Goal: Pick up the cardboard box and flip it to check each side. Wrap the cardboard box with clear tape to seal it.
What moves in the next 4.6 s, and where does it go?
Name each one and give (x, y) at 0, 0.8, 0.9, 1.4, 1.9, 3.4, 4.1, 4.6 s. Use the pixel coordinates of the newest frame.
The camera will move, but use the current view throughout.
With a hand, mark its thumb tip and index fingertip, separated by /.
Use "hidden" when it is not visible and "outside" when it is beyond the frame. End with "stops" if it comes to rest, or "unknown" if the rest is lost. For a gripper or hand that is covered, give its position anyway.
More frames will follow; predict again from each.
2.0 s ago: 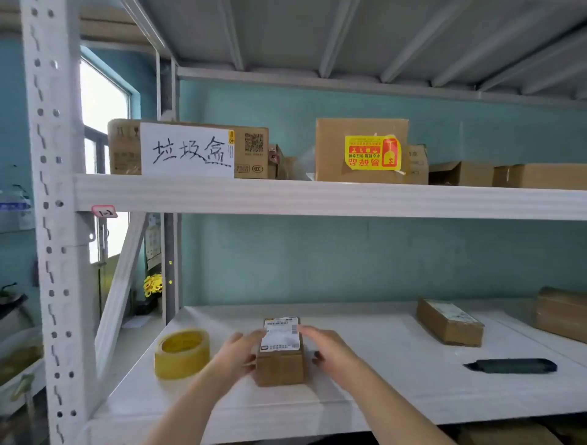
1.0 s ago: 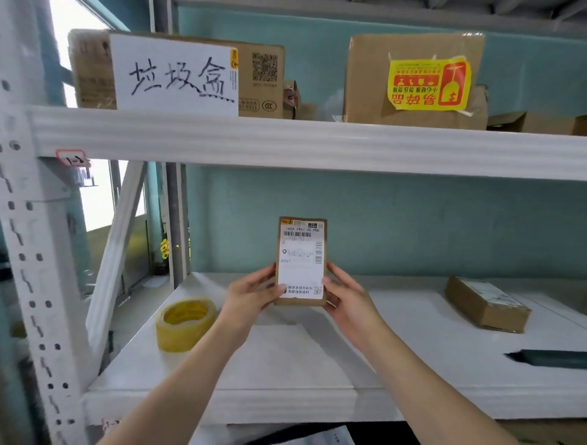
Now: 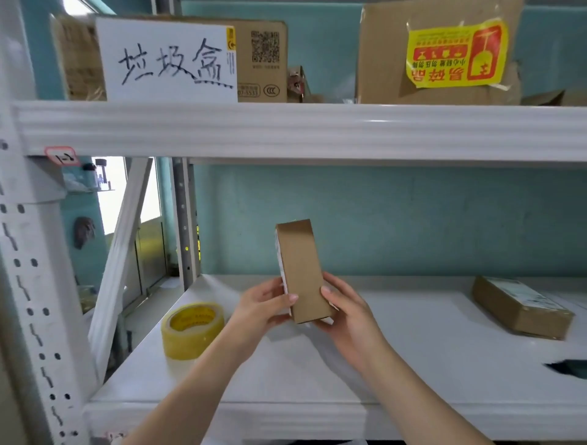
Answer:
small cardboard box: (303, 271) (305, 279) (302, 277) (307, 280) (313, 285) (293, 329) (289, 336) (289, 336)
roll of yellowish clear tape: (193, 330) (193, 330) (193, 330) (193, 330) (193, 330) hidden (204, 288) (251, 277)
left hand: (299, 300)/(300, 282) (296, 293)/(285, 275) (290, 290)/(288, 277) (291, 262)/(269, 260) (285, 270)/(269, 272) (237, 295)/(224, 313) (215, 299)/(193, 299) (269, 291)/(238, 288)
right hand: (316, 291)/(314, 272) (330, 292)/(334, 273) (325, 295)/(334, 273) (314, 318)/(330, 287) (334, 300)/(354, 271) (332, 291)/(330, 309) (295, 267)/(294, 259) (279, 272)/(279, 271)

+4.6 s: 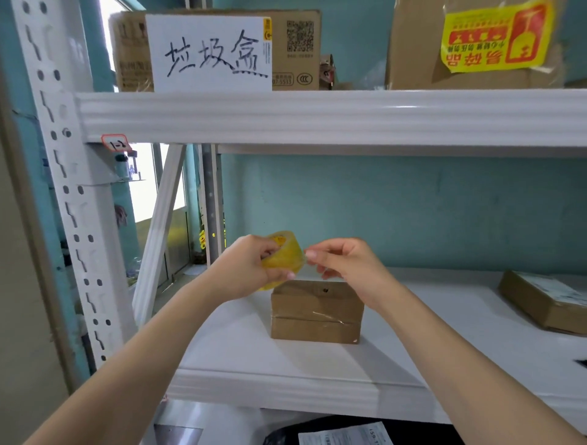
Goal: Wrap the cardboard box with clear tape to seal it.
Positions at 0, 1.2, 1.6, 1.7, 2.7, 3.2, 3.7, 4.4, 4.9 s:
roll of yellowish clear tape: (278, 261) (281, 275) (270, 280) (268, 281) (274, 292) (257, 285) (224, 286) (226, 302) (231, 306)
left hand: (296, 273)/(266, 269) (326, 278)/(292, 268) (313, 252)/(303, 248) (312, 251)/(306, 254) (311, 251)/(294, 262) (258, 265)/(249, 283) (276, 264)/(228, 266) (271, 279)/(235, 286) (270, 286)/(256, 288)
right hand: (305, 255)/(305, 255) (325, 252)/(330, 268) (346, 238)/(350, 256) (347, 238)/(350, 254) (341, 254)/(358, 259) (357, 254)/(372, 256) (367, 279)/(380, 281) (369, 294)/(375, 295) (360, 307)/(357, 300)

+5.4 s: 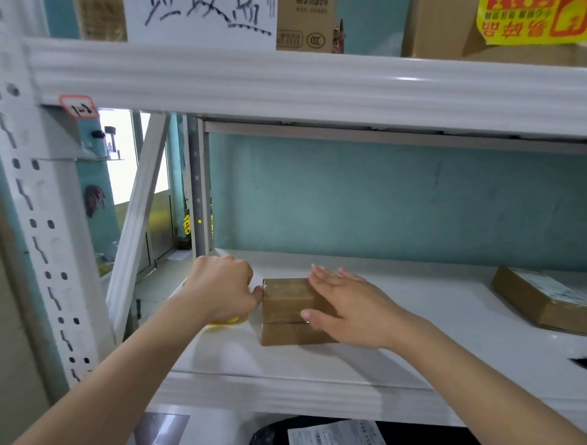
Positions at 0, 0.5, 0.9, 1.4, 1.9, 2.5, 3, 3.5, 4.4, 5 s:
small cardboard box: (309, 311) (313, 309) (312, 306) (350, 281) (329, 302) (325, 309) (325, 315) (328, 295) (332, 319) (339, 313)
roll of yellowish clear tape: (220, 301) (222, 301) (226, 307) (217, 287) (250, 309) (243, 316) (245, 318) (200, 310) (232, 321) (249, 323)
left hand: (263, 280)/(244, 279) (263, 280)/(239, 284) (252, 266)/(227, 288) (254, 253)/(224, 271) (297, 276)/(245, 279) (287, 285)/(241, 291) (290, 282)/(244, 292) (244, 257)/(204, 284) (285, 295)/(238, 296) (278, 279)/(256, 312)
right hand: (301, 313)/(304, 266) (261, 319)/(266, 273) (281, 320)/(275, 251) (340, 280)/(349, 225) (344, 292)/(347, 249) (296, 299)/(284, 240) (292, 313)/(278, 250) (341, 290)/(344, 236) (318, 345)/(311, 270) (287, 319)/(279, 263)

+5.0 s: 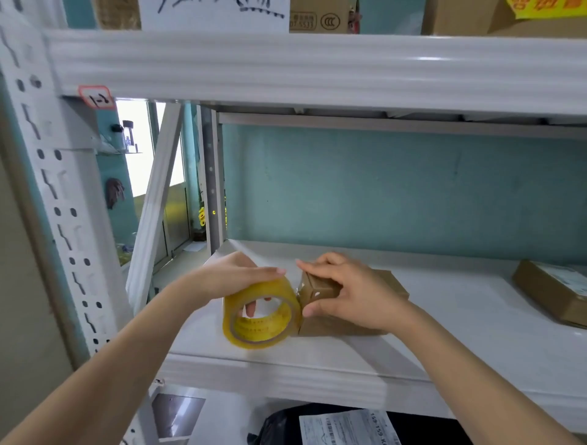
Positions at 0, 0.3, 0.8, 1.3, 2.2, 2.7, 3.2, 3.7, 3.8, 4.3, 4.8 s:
small cardboard box: (351, 303) (348, 284) (350, 291) (354, 296) (344, 294) (336, 305) (336, 315) (336, 313) (338, 314) (354, 310) (394, 315)
roll of yellowish clear tape: (261, 311) (248, 294) (271, 304) (287, 306) (252, 299) (233, 321) (241, 313) (244, 313) (243, 313) (229, 314) (265, 311)
left hand: (290, 269)/(268, 300) (278, 250)/(253, 277) (316, 261)/(275, 278) (332, 262)/(293, 277) (306, 255)/(254, 279) (295, 279)/(237, 293) (301, 281)/(251, 292) (300, 278)/(254, 291) (297, 276)/(256, 290) (289, 283)/(239, 297) (321, 291)/(287, 297)
right hand: (299, 308)/(291, 253) (327, 280)/(327, 231) (364, 276)/(361, 242) (334, 306)/(330, 228) (357, 311)/(364, 248) (358, 320)/(366, 266) (352, 330)/(362, 270) (284, 345)/(295, 267) (278, 337)/(289, 263) (316, 311)/(307, 270) (370, 316)/(358, 277)

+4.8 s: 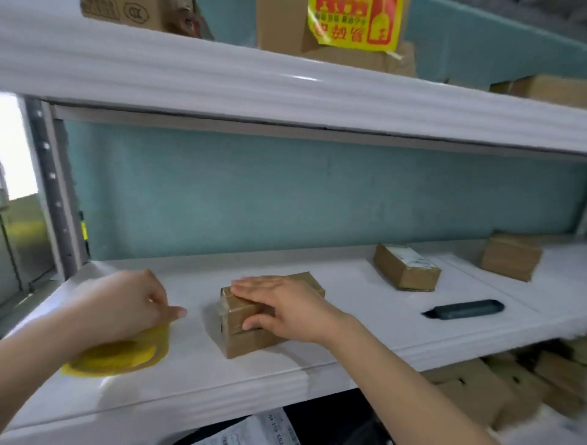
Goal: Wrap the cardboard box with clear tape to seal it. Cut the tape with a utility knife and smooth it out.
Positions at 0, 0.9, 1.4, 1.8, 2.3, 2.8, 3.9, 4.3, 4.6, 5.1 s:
small cardboard box: (271, 314) (253, 319) stops
roll of yellowish clear tape: (117, 345) (113, 345) (115, 345) (117, 346) (113, 347) (113, 343) (113, 341) (108, 344) (37, 345) (100, 338)
dark utility knife: (465, 309) (456, 313) (379, 282) (263, 293) (219, 330) (210, 314) (222, 310) (230, 313) (248, 323) (321, 270)
left hand: (190, 307)/(150, 321) (181, 314)/(148, 317) (183, 308)/(147, 317) (181, 306)/(146, 317) (175, 305)/(139, 314) (167, 305)/(176, 309) (165, 300)/(166, 304) (157, 301)/(159, 303) (108, 306)/(104, 304) (135, 288)/(132, 292)
right hand: (243, 321)/(231, 284) (465, 308)/(457, 311) (378, 278)/(386, 284) (259, 266)/(268, 271) (224, 297)/(221, 294) (207, 297)/(213, 290) (207, 296)/(214, 296) (211, 309)/(203, 302) (229, 319)/(216, 314) (312, 249)/(302, 236)

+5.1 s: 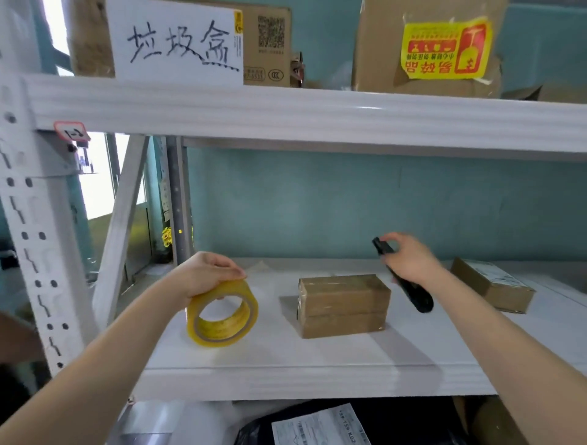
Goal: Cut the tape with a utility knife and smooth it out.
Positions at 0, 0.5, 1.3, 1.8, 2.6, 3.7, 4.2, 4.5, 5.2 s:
roll of yellowish clear tape: (222, 312) (242, 312) (233, 298) (239, 281) (233, 302) (354, 240) (469, 304) (469, 301) (461, 305)
dark utility knife: (403, 274) (418, 324) stops
left hand: (245, 276)/(243, 279) (266, 276)/(265, 278) (284, 273)/(273, 263) (288, 265)/(275, 253) (283, 281)/(266, 278) (375, 243)/(361, 218) (479, 317)/(479, 305) (475, 322)/(470, 311) (348, 247)/(347, 219)
right hand: (389, 257)/(379, 244) (393, 269)/(384, 258) (295, 282)/(289, 276) (291, 276)/(287, 267) (323, 288)/(337, 296) (373, 265)/(373, 219) (500, 324)/(475, 306) (500, 327)/(481, 308) (404, 252)/(402, 240)

